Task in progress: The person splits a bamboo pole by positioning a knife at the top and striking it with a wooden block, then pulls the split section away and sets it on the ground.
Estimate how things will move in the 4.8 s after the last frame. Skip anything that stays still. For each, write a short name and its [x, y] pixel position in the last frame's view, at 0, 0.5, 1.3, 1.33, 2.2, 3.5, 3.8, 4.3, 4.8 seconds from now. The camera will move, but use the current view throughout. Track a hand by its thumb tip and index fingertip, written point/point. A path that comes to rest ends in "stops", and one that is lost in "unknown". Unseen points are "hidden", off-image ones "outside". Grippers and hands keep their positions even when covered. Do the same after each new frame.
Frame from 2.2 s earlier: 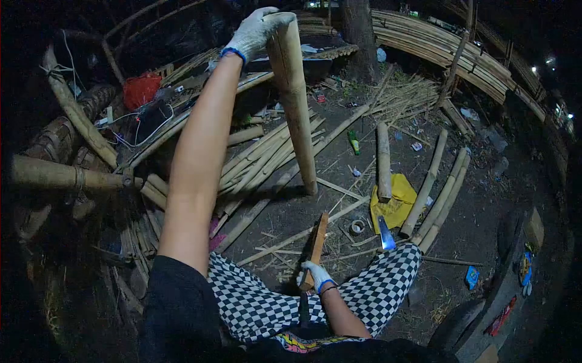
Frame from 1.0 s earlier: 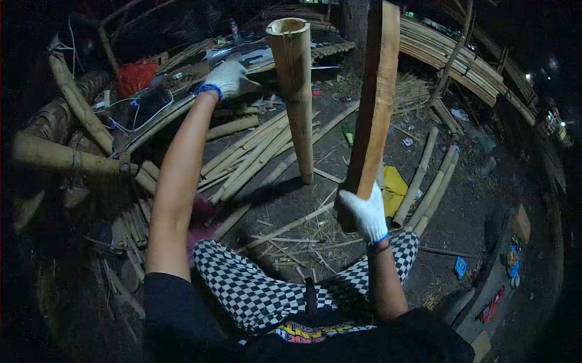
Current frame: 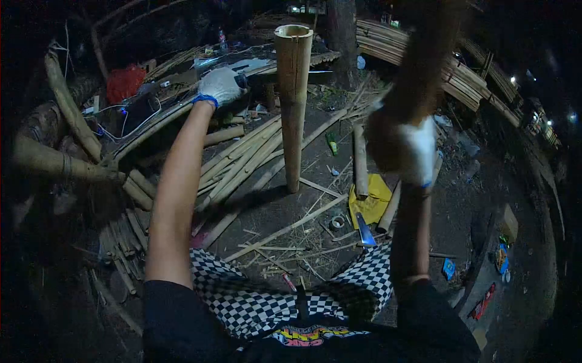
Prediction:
thick bamboo pole: [293, 109] [293, 108] [301, 111] [301, 112] [304, 111] stops
long dark knife: [266, 76] [265, 74] [279, 69] [278, 70] [282, 68] [291, 75] [285, 72] [295, 73] [288, 75]
long wooden block: [420, 68] [338, 116] [350, 120] [351, 122] [354, 127] [481, 130] [379, 121] [458, 113] [491, 126]
left hand: [241, 87]/[233, 85] [243, 85]/[235, 80] [255, 82]/[247, 75] [255, 82]/[247, 76] [258, 81]/[250, 74] [267, 74]/[258, 68] [260, 74]/[253, 65] [271, 72]/[262, 64] [263, 73]/[259, 65]
right hand: [387, 119]/[389, 115] [351, 163]/[348, 169] [358, 163]/[351, 165] [361, 169]/[353, 172] [361, 175]/[353, 179] [421, 140]/[414, 122] [396, 178]/[384, 178] [404, 146]/[402, 137] [488, 111]/[471, 94]

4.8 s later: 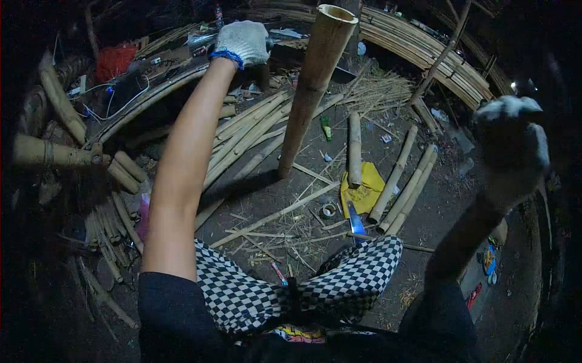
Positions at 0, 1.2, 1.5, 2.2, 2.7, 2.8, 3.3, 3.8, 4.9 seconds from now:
thick bamboo pole: [307, 95] [316, 90] [306, 105] [312, 99] [311, 104] [311, 102] [308, 108] [306, 109] [311, 99]
long dark knife: [289, 54] [309, 46] [294, 53] [297, 56] [294, 61] [294, 60] [291, 63] [287, 61] [294, 55]
long wooden block: [514, 141] [440, 50] [333, 83] [325, 71] [324, 74] [322, 74] [317, 75] [317, 74] [326, 66]
left hand: [262, 49]/[258, 40] [288, 40]/[282, 30] [277, 60]/[268, 44] [282, 68]/[275, 52] [299, 77]/[275, 21] [303, 77]/[274, 22] [279, 54]/[273, 30] [290, 70]/[279, 32] [270, 68]/[265, 49]
right hand: [513, 124]/[497, 103] [400, 97]/[403, 79] [342, 125]/[351, 91] [336, 132]/[348, 90] [334, 145]/[350, 103] [332, 150]/[349, 107] [325, 157]/[344, 112] [323, 157]/[343, 113] [333, 135]/[354, 90]

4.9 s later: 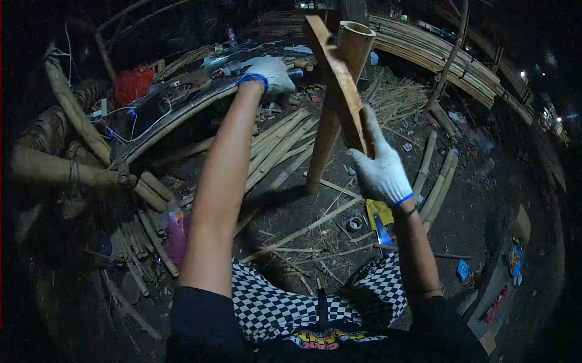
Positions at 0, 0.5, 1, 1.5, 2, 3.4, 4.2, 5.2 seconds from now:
thick bamboo pole: [331, 116] [335, 105] [337, 107] [328, 121] [332, 106] [327, 109] [328, 114] [313, 101]
long dark knife: [310, 74] [316, 72] [317, 75] [307, 88] [311, 86] [305, 93] [306, 97] [290, 87]
long wooden block: [342, 86] [439, 57] [399, 73] [335, 100] [525, 122] [414, 100] [374, 127] [463, 64]
left hand: [289, 90]/[282, 70] [292, 78]/[284, 67] [298, 90]/[282, 78] [286, 107]/[276, 95] [292, 98]/[284, 95] [280, 91]/[275, 88] [289, 97]/[278, 88] [282, 94]/[265, 81]
right hand: [354, 152]/[371, 107] [399, 86]/[432, 42] [389, 102]/[414, 49] [351, 152]/[356, 112] [490, 140]/[522, 109] [417, 152]/[434, 114] [378, 162]/[387, 133] [436, 113]/[471, 81]

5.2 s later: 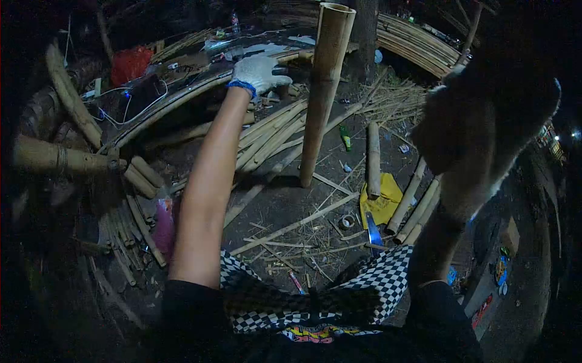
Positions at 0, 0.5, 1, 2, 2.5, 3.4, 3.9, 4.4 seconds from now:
thick bamboo pole: [321, 95] [319, 119] [327, 106] [330, 100] [331, 101] [332, 101] [337, 99] [335, 95]
long dark knife: [298, 78] [296, 87] [304, 87] [303, 100] [305, 99] [306, 104] [313, 101] [300, 109]
long wooden block: [491, 86] [326, 101] [369, 79] [372, 123] [464, 111] [361, 137] [457, 103] [329, 125]
left hand: [290, 84]/[272, 70] [288, 107]/[275, 90] [288, 103]/[274, 90] [294, 112]/[279, 100] [294, 110]/[279, 98] [290, 108]/[284, 94] [294, 103]/[289, 94] [292, 123]/[286, 103]
right hand: [458, 129]/[494, 103] [347, 157]/[354, 119] [366, 143]/[379, 104] [378, 157]/[387, 125] [438, 144]/[446, 119] [362, 173]/[375, 145] [405, 162]/[430, 124] [341, 176]/[350, 141]

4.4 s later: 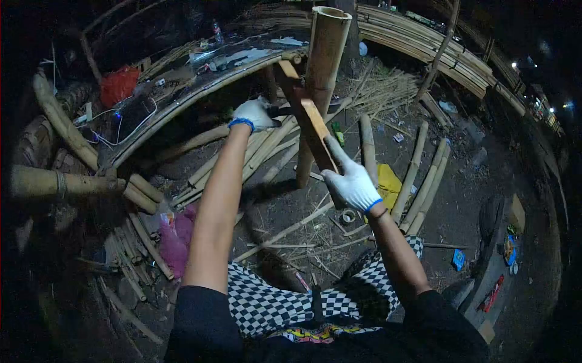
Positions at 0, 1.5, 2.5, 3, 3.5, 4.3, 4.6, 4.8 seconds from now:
thick bamboo pole: [317, 93] [322, 93] [324, 99] [320, 102] [322, 100] [311, 101] [303, 114] [304, 110]
long dark knife: [284, 111] [292, 128] [296, 124] [295, 127] [296, 126] [287, 126] [280, 109] [286, 144]
long wooden block: [310, 123] [317, 121] [423, 91] [349, 148] [505, 132] [357, 200] stops
left hand: [277, 126]/[270, 106] [286, 143]/[273, 139] [288, 134]/[274, 133] [286, 132]/[274, 126] [287, 131]/[273, 128] [275, 132]/[262, 124] [270, 126]/[254, 118] [277, 149]/[267, 146]
right hand: [329, 172]/[333, 136] [338, 188]/[345, 149] [415, 146]/[431, 122] [356, 183]/[360, 180] [487, 133]/[484, 116] [350, 229]/[353, 232] stops

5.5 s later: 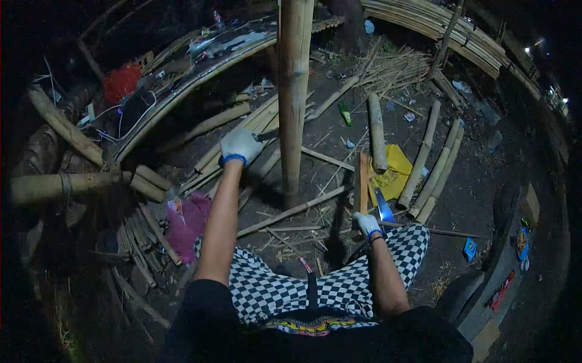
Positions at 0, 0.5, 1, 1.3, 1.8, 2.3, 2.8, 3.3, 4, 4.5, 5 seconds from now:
thick bamboo pole: [293, 95] [297, 103] [278, 96] [292, 99] [307, 100] [298, 98] [277, 102] [278, 98] [276, 99] [288, 95] [299, 97]
long dark knife: [271, 134] [273, 137] [259, 139] [266, 141] [277, 133] [271, 130] [257, 131] [257, 135] [257, 133] [259, 133] [260, 138]
long wooden block: [362, 188] [362, 186] [355, 180] [345, 161] [378, 119] [419, 122] [460, 92] [314, 159] [310, 157] [326, 98] [286, 153]
left hand: [257, 141]/[250, 140] [265, 148]/[251, 146] [250, 154]/[237, 153] [251, 152]/[240, 148] [260, 139]/[253, 137] [254, 139]/[248, 133] [240, 138]/[233, 133] [239, 134]/[234, 130] [239, 134]/[234, 133] [245, 143]/[236, 137] [251, 146]/[241, 136]
right hand: [352, 216]/[355, 219] [352, 214]/[357, 217] [349, 217]/[354, 217] [333, 223]/[338, 212] [360, 201]/[369, 191] [353, 180]/[363, 168] [424, 140]/[428, 131] [318, 200]/[323, 204] [311, 195]/[316, 198] [317, 197]/[339, 160] [296, 190]/[306, 177]

